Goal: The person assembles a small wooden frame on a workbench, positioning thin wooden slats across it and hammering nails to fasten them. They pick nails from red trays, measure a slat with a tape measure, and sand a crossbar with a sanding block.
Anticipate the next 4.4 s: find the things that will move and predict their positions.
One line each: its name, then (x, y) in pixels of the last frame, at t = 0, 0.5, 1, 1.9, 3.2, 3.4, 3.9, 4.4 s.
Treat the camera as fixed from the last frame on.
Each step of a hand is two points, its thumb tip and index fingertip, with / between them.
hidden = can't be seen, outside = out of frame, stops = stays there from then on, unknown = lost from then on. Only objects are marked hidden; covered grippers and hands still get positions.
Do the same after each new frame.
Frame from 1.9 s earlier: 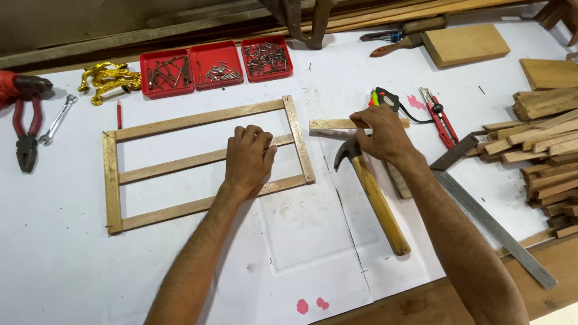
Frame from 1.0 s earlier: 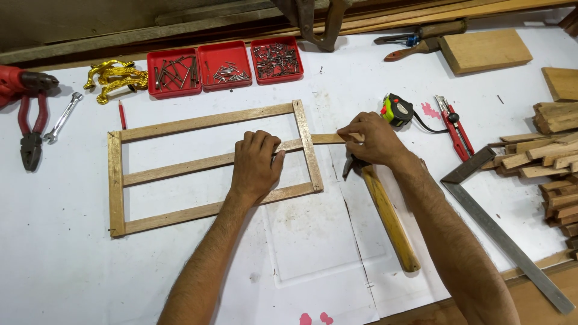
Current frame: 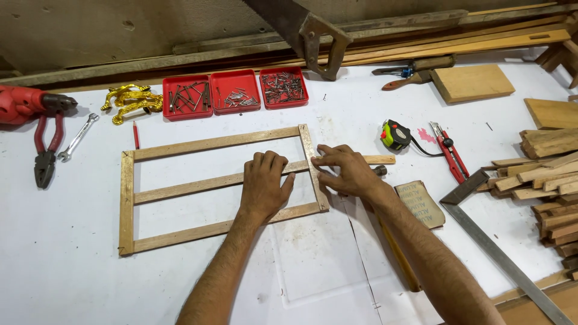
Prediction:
small metal nail: hidden hidden hidden hidden (270, 84) (270, 80) (285, 69) (297, 102)
left hand: (293, 177)/(285, 165) (295, 179)/(286, 165) (289, 178)/(282, 158) (258, 116)/(254, 109) (270, 84)/(267, 84) (269, 79)/(267, 79) (281, 65)/(284, 66) (293, 102)/(294, 99)
right hand: (320, 177)/(314, 161) (319, 179)/(314, 154) (359, 188)/(355, 163) (298, 131)/(297, 125) (296, 97)/(294, 91) (296, 98)/(295, 94) (302, 80)/(294, 84) (302, 108)/(298, 111)

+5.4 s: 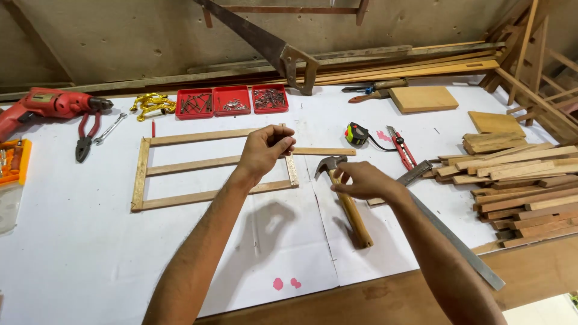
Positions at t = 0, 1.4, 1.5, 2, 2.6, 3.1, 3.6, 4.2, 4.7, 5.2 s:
claw hammer with wooden handle: (348, 202) (338, 175) (337, 175) (336, 178) (328, 183) (328, 185) (336, 175) (330, 176) (330, 173) (342, 182)
small metal nail: (293, 138) (293, 148) stops
left hand: (291, 139)/(294, 135) (292, 149)/(290, 149) (292, 150)/(289, 150) (292, 152)/(289, 150) (293, 155)/(288, 153) (293, 156)/(290, 153) (298, 168)/(291, 147) stops
right hand: (332, 189)/(338, 180) (323, 147)/(320, 144) (321, 148)/(318, 147) (319, 154)/(316, 149) (310, 159)/(309, 150) (310, 164)/(309, 155) (316, 153)/(315, 142) (311, 154)/(311, 144) (313, 152)/(313, 141) (322, 163)/(323, 155)

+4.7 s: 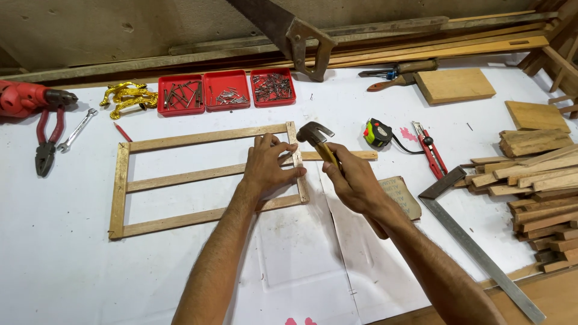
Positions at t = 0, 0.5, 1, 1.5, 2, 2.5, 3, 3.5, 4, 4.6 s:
wooden frame with three rails: (210, 173) (211, 175) (213, 177) (210, 176) (208, 171) (209, 171) (212, 173) (213, 190) (213, 190) (208, 177)
claw hammer with wooden handle: (343, 178) (356, 186) (388, 204) (370, 209) stops
left hand: (307, 175)/(293, 149) (307, 175)/(294, 148) (297, 171)/(290, 151) (279, 171)/(276, 153) (281, 166)/(278, 157) (283, 167)/(279, 157) (282, 170)/(282, 152) (324, 175)/(321, 161) (311, 171)/(307, 162) (280, 175)/(277, 161)
right hand: (326, 165)/(326, 148) (336, 173)/(337, 161) (372, 207)/(375, 186) (332, 176)/(334, 166) (313, 159)/(312, 150) (310, 152)/(307, 144) (316, 153)/(312, 141) (378, 173)/(377, 162) (365, 201)/(366, 190) (304, 174)/(301, 153)

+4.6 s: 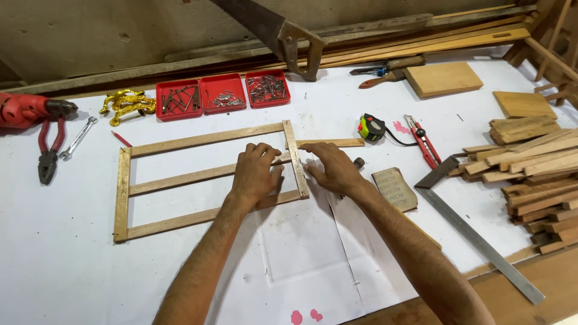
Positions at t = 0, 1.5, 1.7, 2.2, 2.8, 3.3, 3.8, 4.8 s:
claw hammer with wooden handle: (382, 206) (382, 206) (382, 206) (387, 208) (363, 173) (333, 176) (333, 176) (383, 192)
left hand: (281, 170)/(278, 157) (279, 163)/(277, 155) (279, 163)/(277, 156) (277, 164)/(274, 150) (295, 169)/(288, 144) stops
right hand: (306, 167)/(302, 147) (316, 152)/(312, 146) (317, 155)/(313, 149) (357, 196)/(367, 178) (349, 152)/(349, 155) (316, 162)/(317, 158) (316, 163)/(318, 160) (358, 184)/(365, 175)

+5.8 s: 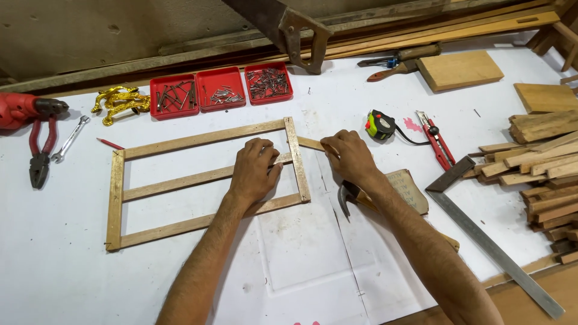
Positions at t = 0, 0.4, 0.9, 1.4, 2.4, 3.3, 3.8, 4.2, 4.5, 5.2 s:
claw hammer with wooden handle: (393, 214) (393, 214) (393, 214) (396, 215) (333, 130) (400, 174) (460, 220) (448, 222) stops
left hand: (281, 166)/(276, 156) (280, 169)/(275, 159) (298, 156)/(282, 124) (299, 154)/(283, 125) (297, 156)/(282, 131) (314, 150)/(305, 124) (401, 196)/(408, 174) (375, 191)/(377, 171) (280, 191)/(275, 170) (182, 195)/(191, 179)
right hand: (326, 152)/(324, 143) (325, 146)/(321, 138) (324, 148)/(321, 137) (364, 218)/(366, 194) (303, 112)/(311, 116) (364, 157)/(369, 149) (429, 196)/(438, 186) (389, 190)/(394, 177) (318, 188)/(324, 174) (290, 184)/(299, 163)

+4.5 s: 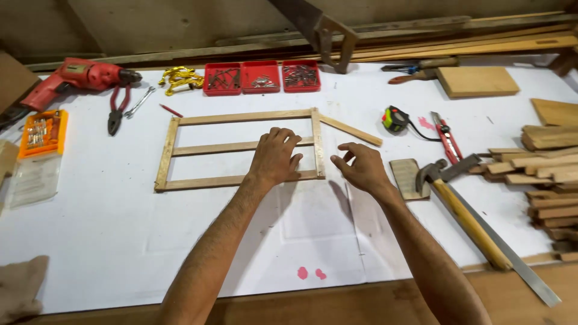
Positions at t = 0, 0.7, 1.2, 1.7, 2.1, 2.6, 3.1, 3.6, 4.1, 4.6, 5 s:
wooden frame with three rails: (244, 145) (238, 144) (192, 163) (168, 168) (168, 164) (159, 166) stops
short wooden slat: (350, 130) (350, 130) (350, 130) (350, 130) (350, 130) (350, 130) (333, 128) (328, 134) (337, 132) (335, 121) (334, 122)
left hand: (299, 157)/(298, 139) (218, 154)/(227, 142) (169, 172)/(179, 159) (147, 176)/(154, 165) (147, 170)/(154, 160) (197, 147)/(200, 132) (300, 137)/(301, 124) (315, 132)/(312, 119) (322, 145)/(331, 128) (336, 147)/(331, 120) (336, 147)/(331, 118)
right hand: (333, 159)/(339, 150) (309, 158)/(319, 142) (266, 168)/(276, 151) (239, 178)/(256, 161) (236, 176)/(256, 158) (277, 154)/(294, 145) (348, 135)/(354, 126) (341, 139)/(344, 130) (333, 147)/(344, 138) (335, 126)/(342, 118) (335, 123)/(340, 116)

